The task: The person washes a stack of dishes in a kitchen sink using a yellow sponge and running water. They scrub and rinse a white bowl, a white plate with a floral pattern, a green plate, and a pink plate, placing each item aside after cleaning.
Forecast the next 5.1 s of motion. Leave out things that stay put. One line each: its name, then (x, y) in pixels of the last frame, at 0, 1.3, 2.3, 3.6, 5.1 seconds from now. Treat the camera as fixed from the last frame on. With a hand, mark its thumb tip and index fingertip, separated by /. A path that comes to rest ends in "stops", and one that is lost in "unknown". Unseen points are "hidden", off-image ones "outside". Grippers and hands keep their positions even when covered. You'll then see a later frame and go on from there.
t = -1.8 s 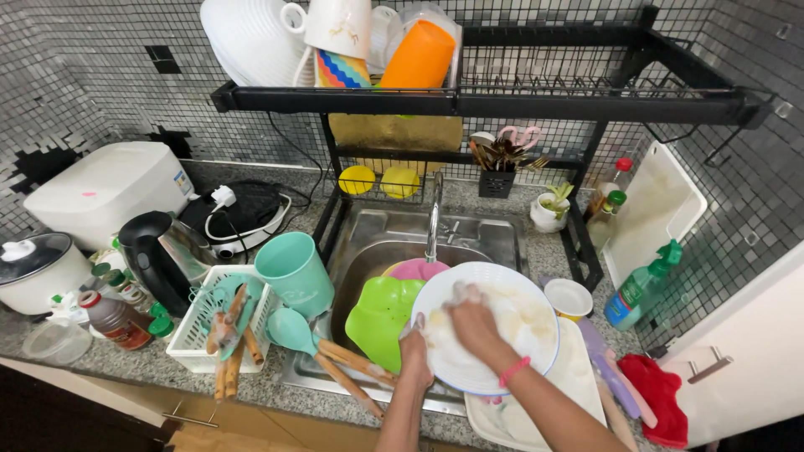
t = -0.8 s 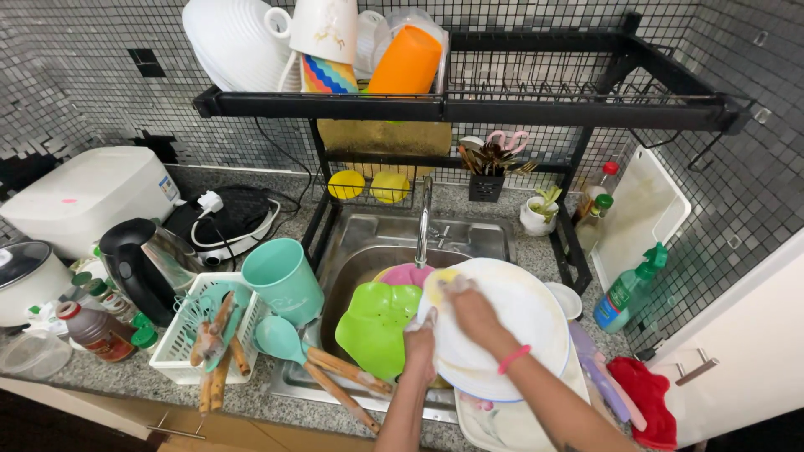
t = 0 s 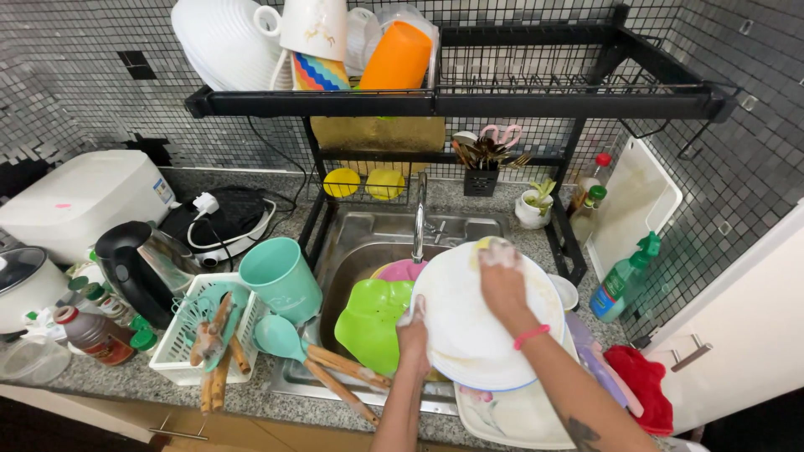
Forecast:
white plate with blue rim: (487, 316) (493, 309) (506, 300) (511, 284) (503, 284)
soapy yellow sponge: (490, 249) (497, 337) hidden (456, 266) (527, 225)
left hand: (421, 300)/(428, 301) (427, 300)/(436, 299) (445, 304)/(452, 302) (445, 304)/(444, 296) (441, 288)/(456, 282)
right hand: (487, 271)/(482, 254) (504, 360)/(493, 341) (498, 336)/(496, 335) (444, 298)/(439, 269) (515, 231)/(526, 209)

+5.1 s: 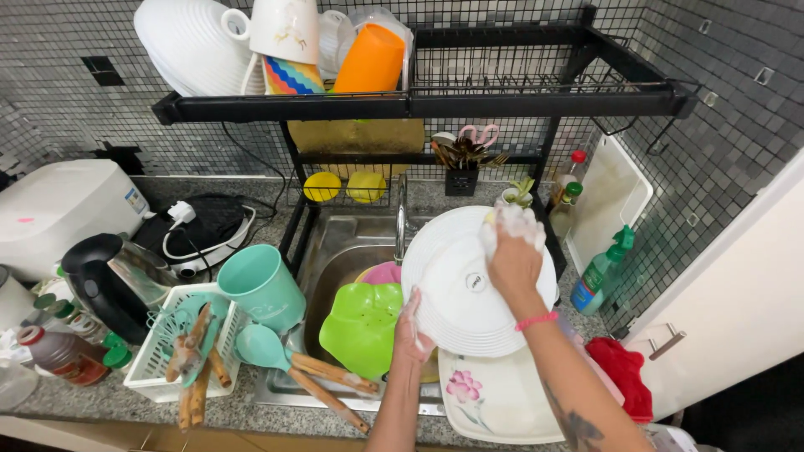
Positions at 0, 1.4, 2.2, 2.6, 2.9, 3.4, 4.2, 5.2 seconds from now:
white plate with blue rim: (479, 281) (475, 278) (477, 275) (483, 314) (494, 315) (462, 302) (467, 351) (498, 367)
soapy yellow sponge: (498, 221) (451, 307) (569, 251) (551, 257) (494, 262) (458, 327) (491, 338) (528, 366)
left hand: (417, 290)/(432, 283) (410, 295)/(419, 282) (401, 292)/(424, 276) (420, 305)/(436, 302) (428, 298)/(443, 299) (400, 299)/(415, 298) (409, 327)/(420, 331) (445, 342)/(431, 346)
right hand: (486, 228)/(495, 206) (441, 338)/(429, 300) (555, 253)/(563, 246) (548, 255)/(536, 253) (472, 267)/(500, 245) (448, 341)/(436, 307) (479, 347)/(494, 310) (519, 341)/(538, 325)

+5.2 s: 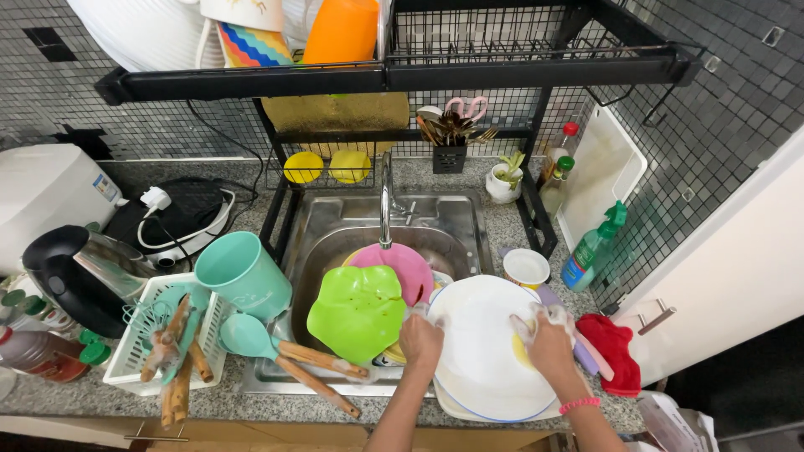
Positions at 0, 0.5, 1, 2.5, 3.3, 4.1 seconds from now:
green flower-shaped plate: (357, 311) (357, 311) (357, 311) (350, 318) (381, 288) (458, 320)
soapy yellow sponge: (523, 345) (529, 347) (514, 252) (365, 296) (328, 283) (402, 274)
left hand: (440, 323)/(426, 327) (469, 314)/(456, 302) (496, 298)/(497, 282) (328, 312)/(307, 306) (330, 293)/(333, 289) (396, 291)/(408, 292)
right hand: (514, 321)/(533, 305) (537, 334)/(537, 325) (524, 264)/(524, 254) (367, 302)/(374, 293) (340, 291)/(334, 278) (419, 282)/(412, 275)

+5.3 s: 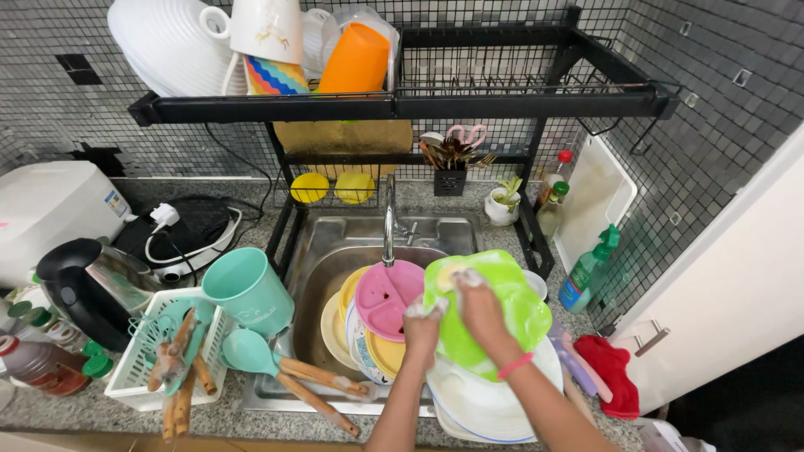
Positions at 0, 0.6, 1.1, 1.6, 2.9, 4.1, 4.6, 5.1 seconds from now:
green flower-shaped plate: (487, 313) (471, 301) (485, 308) (471, 295) (471, 279) (461, 269) (452, 260) (466, 267)
soapy yellow sponge: (452, 276) (493, 298) (454, 262) (447, 324) (504, 222) (469, 213) (433, 294) (448, 250)
left hand: (443, 304)/(441, 291) (431, 295)/(429, 290) (435, 297)/(438, 298) (423, 292)/(425, 289) (435, 289)/(434, 280) (429, 283)/(429, 267) (414, 276)/(416, 264) (425, 277)/(426, 270)
right hand: (468, 293)/(456, 276) (508, 315)/(502, 302) (468, 277)/(457, 258) (456, 335)/(456, 321) (509, 240)/(512, 219) (478, 229)/(470, 222) (454, 315)/(441, 293) (455, 267)/(450, 251)

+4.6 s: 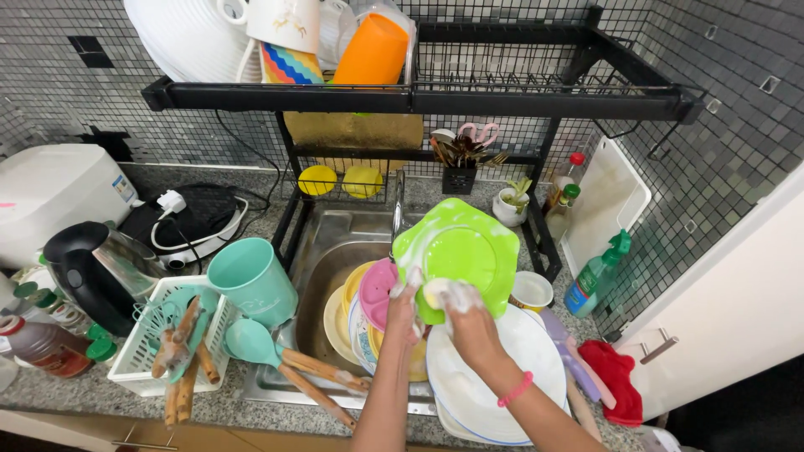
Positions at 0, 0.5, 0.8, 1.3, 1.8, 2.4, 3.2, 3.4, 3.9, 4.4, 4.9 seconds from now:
green flower-shaped plate: (457, 259) (470, 266) (460, 259) (451, 255) (467, 270) (464, 275) (447, 252) (448, 253) (460, 265) (466, 272) (465, 272)
soapy yellow sponge: (437, 293) (453, 248) (450, 305) (464, 304) (461, 274) (476, 225) (490, 274) (467, 298) (504, 235) (446, 297) (536, 245)
right hand: (457, 314)/(445, 292) (460, 266)/(455, 250) (463, 334)/(448, 316) (480, 333)/(467, 315) (466, 295)/(459, 279) (484, 245)/(479, 231) (490, 294)/(496, 281) (467, 325)/(464, 304) (504, 248)/(502, 235) (450, 324)/(444, 301) (533, 255)/(538, 249)

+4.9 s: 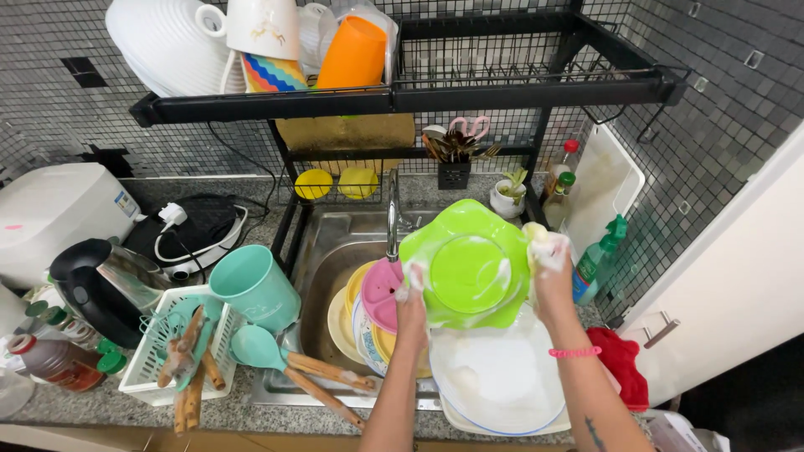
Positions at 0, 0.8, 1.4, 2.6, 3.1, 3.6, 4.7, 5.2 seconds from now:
green flower-shaped plate: (466, 266) (469, 307) (469, 292) (491, 306) (477, 323) (494, 358) stops
soapy yellow sponge: (536, 236) (507, 265) (445, 313) (459, 251) (508, 305) (536, 328) (520, 284) (446, 273)
left hand: (416, 270)/(424, 266) (427, 297)/(438, 291) (418, 287)/(422, 280) (447, 286)/(450, 269) (442, 303)/(449, 284) (455, 334)/(457, 315) (507, 301)/(510, 276) (443, 280)/(439, 291)
right hand: (534, 247)/(538, 240) (506, 274)/(506, 260) (457, 333)/(446, 315) (460, 277)/(455, 256) (509, 326)/(504, 307) (540, 339)/(544, 321) (526, 290)/(527, 285) (454, 273)/(456, 259)

